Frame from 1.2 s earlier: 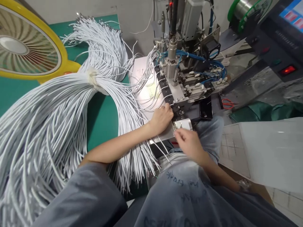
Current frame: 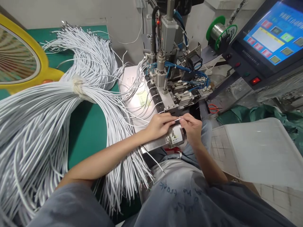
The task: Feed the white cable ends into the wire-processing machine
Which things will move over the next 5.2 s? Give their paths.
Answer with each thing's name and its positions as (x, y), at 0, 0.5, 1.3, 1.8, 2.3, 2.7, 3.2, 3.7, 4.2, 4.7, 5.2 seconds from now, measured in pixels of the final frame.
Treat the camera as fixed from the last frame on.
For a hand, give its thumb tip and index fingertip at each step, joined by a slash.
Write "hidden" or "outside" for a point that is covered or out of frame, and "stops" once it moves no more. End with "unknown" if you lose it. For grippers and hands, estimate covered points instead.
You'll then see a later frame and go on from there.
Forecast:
white cable: (177, 119) (176, 120) (174, 120) (172, 119) (173, 119) (173, 119) (173, 118) (153, 116) (154, 118) stops
white cable: hidden hidden hidden hidden hidden hidden hidden (155, 161) (170, 143) (179, 123) (179, 125)
left hand: (175, 121)/(179, 120) (174, 122)/(176, 123) (172, 123)/(172, 124) (165, 122)/(173, 119) (165, 122)/(172, 119) (165, 122)/(172, 119) (165, 122)/(173, 118) (158, 121)/(160, 122) (181, 131)/(176, 131) (177, 124)/(179, 123) (179, 126)/(180, 126)
right hand: (179, 119)/(177, 120) (178, 119)/(177, 122) (178, 118)/(176, 121) (175, 117)/(175, 119) (176, 118)/(175, 120) (176, 118)/(175, 119) (174, 117)/(175, 118) (184, 119)/(182, 124) (167, 147)/(169, 153) (184, 123)/(181, 122) (180, 123)/(180, 124)

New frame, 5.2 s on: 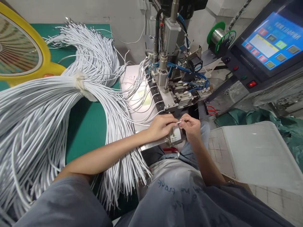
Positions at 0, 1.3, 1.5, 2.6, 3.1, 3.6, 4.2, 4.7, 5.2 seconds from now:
white cable: (178, 123) (174, 117) (172, 117) (172, 116) (170, 117) (152, 115) (146, 116) (155, 114) (155, 114)
white cable: hidden hidden hidden hidden hidden hidden (145, 153) (180, 123) (179, 121)
left hand: (178, 124)/(179, 125) (167, 121)/(168, 122) (167, 120)/(169, 119) (164, 121)/(171, 118) (160, 123)/(160, 126) (161, 122)/(161, 125) (158, 119)/(161, 119) (179, 125)/(178, 122) (177, 123)/(180, 126)
right hand: (180, 121)/(179, 123) (178, 116)/(176, 118) (176, 115)/(175, 117) (173, 116)/(175, 119) (176, 113)/(178, 119) (182, 113)/(182, 119) (147, 158)/(146, 163) (178, 125)/(181, 123) (179, 121)/(179, 121)

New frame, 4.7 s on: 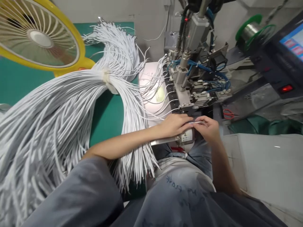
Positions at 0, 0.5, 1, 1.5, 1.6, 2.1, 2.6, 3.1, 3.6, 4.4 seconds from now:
white cable: (194, 122) (196, 119) (195, 120) (195, 120) (195, 120) (194, 120) (191, 116) (188, 114) (188, 112) (168, 110)
left hand: (194, 125)/(192, 122) (192, 122)/(194, 126) (192, 123)/(194, 125) (188, 120)/(191, 123) (191, 121)/(192, 125) (185, 120)/(186, 120) (184, 121)/(185, 121) (177, 119)/(185, 117) (178, 118)/(184, 116) (173, 117)/(173, 120)
right hand: (193, 124)/(195, 122) (195, 120)/(194, 120) (193, 119)/(191, 120) (194, 119)/(192, 121) (193, 119)/(191, 122) (194, 122)/(196, 129) (193, 117)/(190, 120) (189, 115)/(189, 117) (188, 115)/(188, 118) (199, 115)/(197, 120)

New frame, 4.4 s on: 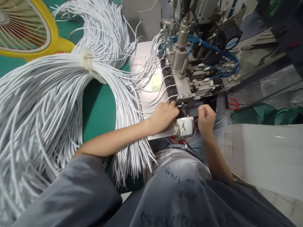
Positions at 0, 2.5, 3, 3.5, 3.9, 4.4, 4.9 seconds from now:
white cable: (163, 103) hidden hidden hidden (164, 95) stops
white cable: hidden hidden hidden (187, 113) (188, 106) stops

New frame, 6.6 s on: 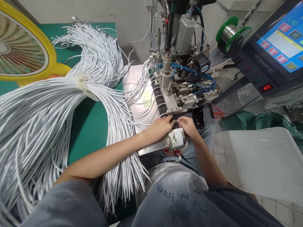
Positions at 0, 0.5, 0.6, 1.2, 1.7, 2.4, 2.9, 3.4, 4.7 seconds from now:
white cable: (176, 122) (173, 123) (173, 123) (153, 117) (158, 120) (156, 112) stops
white cable: hidden hidden hidden (142, 158) (152, 153) (178, 123) (179, 121) (177, 121) (176, 121)
left hand: (168, 125)/(173, 121) (164, 125)/(163, 129) (163, 125)/(162, 129) (159, 122)/(161, 119) (168, 127)/(167, 128) (178, 125)/(180, 123) (177, 122)/(179, 123) (175, 121)/(175, 124) (168, 123)/(175, 122)
right hand: (176, 119)/(177, 122) (174, 118)/(178, 123) (178, 117)/(180, 122) (143, 162)/(141, 159) (152, 157)/(149, 154) (179, 124)/(180, 122) (180, 120)/(180, 123) stops

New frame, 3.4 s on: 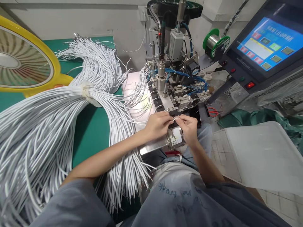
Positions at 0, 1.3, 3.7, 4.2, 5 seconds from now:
white cable: (174, 119) (174, 121) (153, 120) stops
white cable: hidden hidden (139, 137) (156, 132) (180, 122)
left hand: (172, 119)/(173, 122) (166, 123)/(173, 122) unknown
right hand: (176, 118)/(174, 120) (176, 119)/(176, 121) (140, 143)/(135, 133) (168, 140)/(163, 140) (186, 123)/(182, 122)

